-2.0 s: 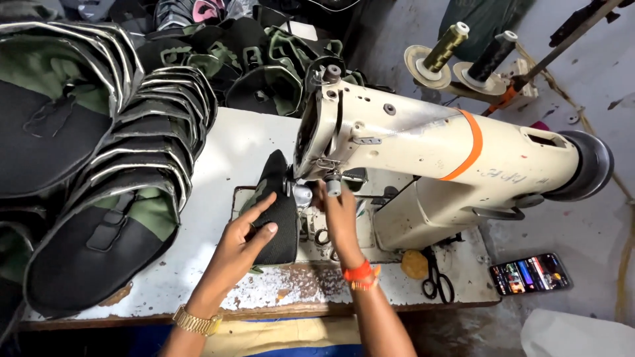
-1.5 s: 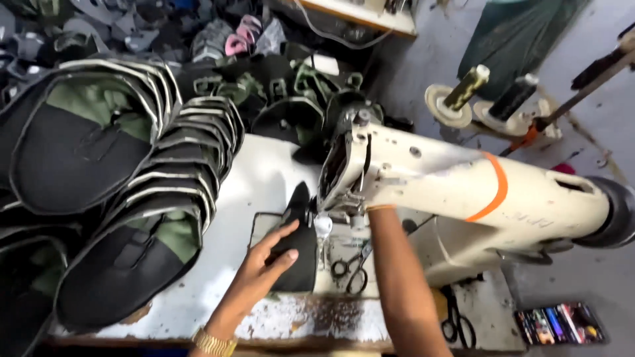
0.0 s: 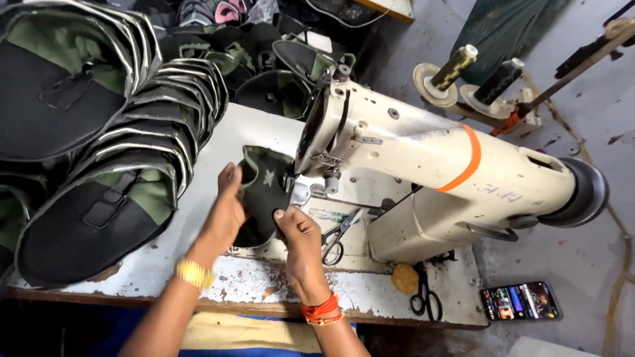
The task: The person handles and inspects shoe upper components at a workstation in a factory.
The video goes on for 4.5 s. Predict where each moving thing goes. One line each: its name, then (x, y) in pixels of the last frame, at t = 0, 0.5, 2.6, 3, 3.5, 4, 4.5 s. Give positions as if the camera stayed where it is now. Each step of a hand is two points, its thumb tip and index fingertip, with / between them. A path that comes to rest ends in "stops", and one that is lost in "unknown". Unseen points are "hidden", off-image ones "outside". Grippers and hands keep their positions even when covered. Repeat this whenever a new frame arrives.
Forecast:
black and green shoe upper: (262, 196) (255, 219) hidden (343, 206) (343, 206) (343, 206) (298, 132)
black and green shoe upper: (62, 84) (62, 84) (254, 244) (247, 220) (269, 199) (271, 218) (270, 208)
left hand: (243, 176)/(248, 171) (264, 200)/(245, 177) (192, 333)/(178, 303) (285, 263)/(265, 219) (275, 230)/(277, 192) (269, 228)/(278, 196) (271, 215)/(277, 186)
right hand: (280, 211)/(276, 221) (282, 211)/(278, 227) (273, 287)/(257, 271) (282, 231)/(277, 246) (289, 210)/(282, 223) (294, 216)/(295, 236) (321, 168)/(320, 163)

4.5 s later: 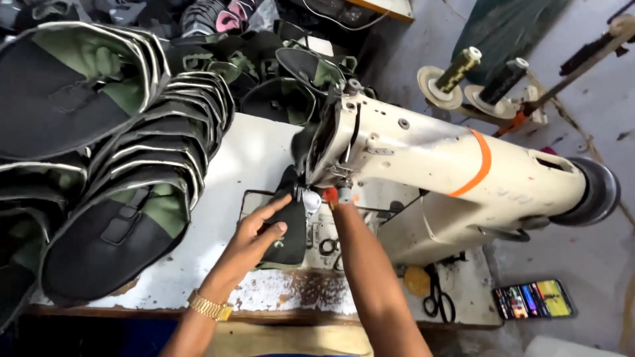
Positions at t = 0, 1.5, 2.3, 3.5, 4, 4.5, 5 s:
black and green shoe upper: (306, 147) (305, 78) stops
black and green shoe upper: (284, 223) (267, 220) (277, 252) (260, 201) stops
black and green shoe upper: (65, 91) (65, 91) (65, 91) (35, 83) (117, 170) (231, 248) (268, 237)
left hand: (283, 230)/(288, 202) (265, 176)/(270, 168) (277, 216)/(265, 206) (134, 30)/(110, 48) (174, 207)/(166, 167) unknown
right hand: (329, 181)/(328, 175) (286, 236)/(278, 232) (294, 232)/(290, 239) unknown

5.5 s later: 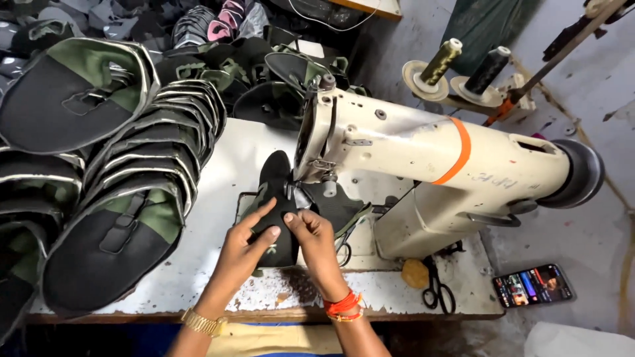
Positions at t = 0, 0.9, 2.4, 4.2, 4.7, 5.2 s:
black and green shoe upper: (275, 210) (283, 224) (255, 207) (270, 186) stops
black and green shoe upper: (71, 96) (71, 96) (71, 96) (42, 90) outside outside
left hand: (278, 232)/(276, 201) (282, 232)/(282, 207) (259, 174)/(251, 162) (147, 47)/(101, 59) (116, 64)/(66, 45) (45, 128)/(25, 91)
right hand: (289, 217)/(296, 235) (338, 113)/(338, 104) (258, 244)/(250, 234) unknown

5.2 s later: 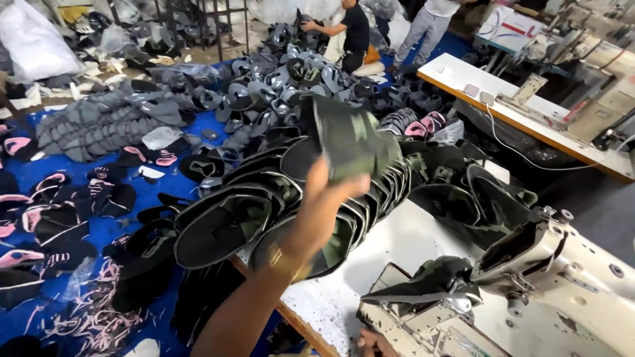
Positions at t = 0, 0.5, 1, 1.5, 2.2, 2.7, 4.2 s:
black and green shoe upper: (347, 144) (379, 315) (417, 302) (428, 300) (432, 317) (427, 306) (405, 295)
left hand: (361, 185)/(360, 161) outside outside/(410, 310) (423, 344)/(422, 299) (416, 331)/(424, 299) (416, 322)/(422, 293) (405, 262)/(403, 256)
right hand: (368, 339)/(367, 331) outside (429, 338)/(429, 341) (436, 327)/(436, 326) (488, 348)/(487, 340) (493, 271)/(518, 261) (412, 320)/(405, 319)

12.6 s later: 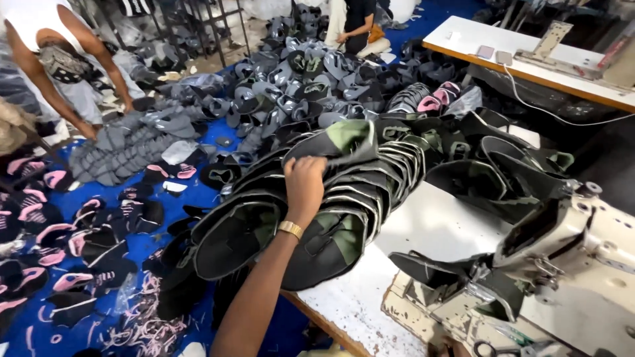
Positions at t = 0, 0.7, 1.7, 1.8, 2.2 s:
black and green shoe upper: (335, 145) outside (443, 297) (447, 302) (447, 312)
left hand: (318, 170)/(324, 164) (363, 337)/(379, 331) outside/(458, 310) (451, 344)/(456, 303) (446, 332)/(456, 298)
right hand: (443, 329)/(435, 338) outside (472, 329)/(464, 335) (468, 326)/(461, 336) (467, 326)/(467, 347)

